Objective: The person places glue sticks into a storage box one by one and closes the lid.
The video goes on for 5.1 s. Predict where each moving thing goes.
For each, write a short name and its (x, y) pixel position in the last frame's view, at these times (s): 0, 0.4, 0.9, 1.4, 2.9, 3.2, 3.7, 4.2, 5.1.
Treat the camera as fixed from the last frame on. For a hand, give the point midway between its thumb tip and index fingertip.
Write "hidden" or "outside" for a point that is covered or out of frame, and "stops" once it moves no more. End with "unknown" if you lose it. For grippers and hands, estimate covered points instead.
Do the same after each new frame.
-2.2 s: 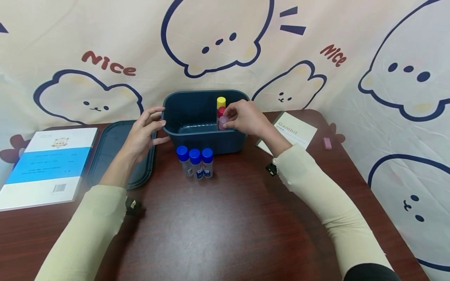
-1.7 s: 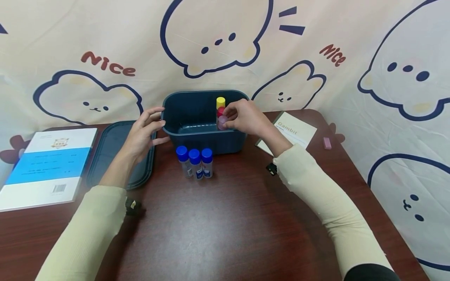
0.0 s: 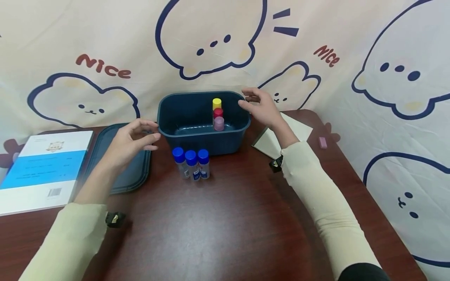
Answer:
clear glue stick with blue cap: (181, 163) (181, 163) (181, 163) (182, 164) (163, 138) (165, 132) (168, 117) (179, 114) (194, 114)
left hand: (155, 130) (159, 141) (170, 151) (175, 153) (140, 126) (138, 120) (143, 106) (164, 97) (187, 101)

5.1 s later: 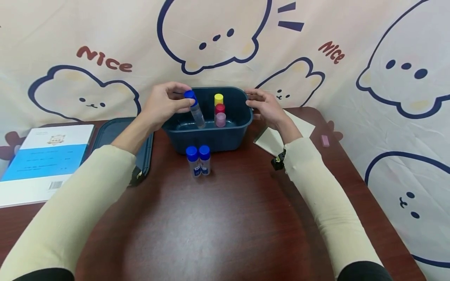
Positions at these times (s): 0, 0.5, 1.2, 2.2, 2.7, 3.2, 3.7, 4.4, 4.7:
left hand: (188, 96) (193, 97) (199, 102) (199, 98) (194, 93) (191, 98) (188, 108) (183, 123) (186, 136)

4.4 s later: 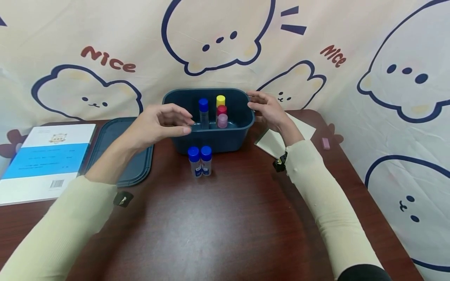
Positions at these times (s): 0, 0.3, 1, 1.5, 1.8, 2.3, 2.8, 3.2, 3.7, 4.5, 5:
clear glue stick with blue cap: (195, 162) (195, 162) (195, 162) (196, 162) (193, 162) (188, 155) (185, 141) (184, 133) (183, 125) (190, 110) (193, 110)
left hand: (186, 123) (189, 136) (192, 151) (194, 155) (192, 155) (185, 147) (178, 129) (173, 121) (165, 110) (170, 95) (178, 95)

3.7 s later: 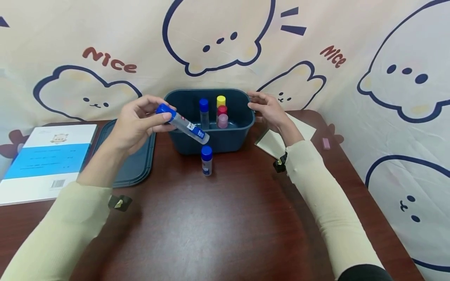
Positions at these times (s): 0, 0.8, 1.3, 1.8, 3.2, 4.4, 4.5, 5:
clear glue stick with blue cap: (184, 125) (190, 110) (193, 110) (196, 112) (205, 117) (208, 120) stops
left hand: (165, 110) (171, 96) (178, 95) (186, 99) (203, 111) stops

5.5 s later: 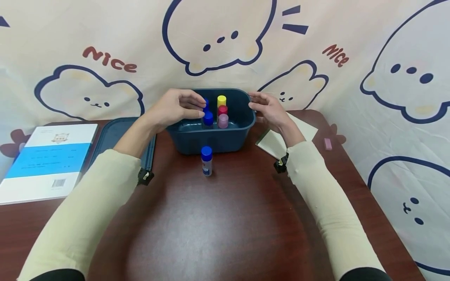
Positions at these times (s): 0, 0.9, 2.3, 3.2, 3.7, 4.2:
left hand: (200, 109) (202, 125) (206, 148) (205, 153) (202, 149) (197, 140)

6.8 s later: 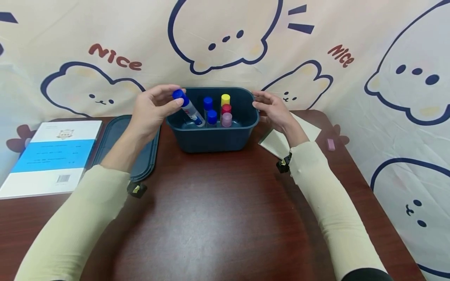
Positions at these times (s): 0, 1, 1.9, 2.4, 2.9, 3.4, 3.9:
clear glue stick with blue cap: (190, 109) (197, 112) (200, 116) stops
left hand: (178, 92) (194, 102) (197, 109) (198, 111) (199, 109) (194, 104) (179, 101)

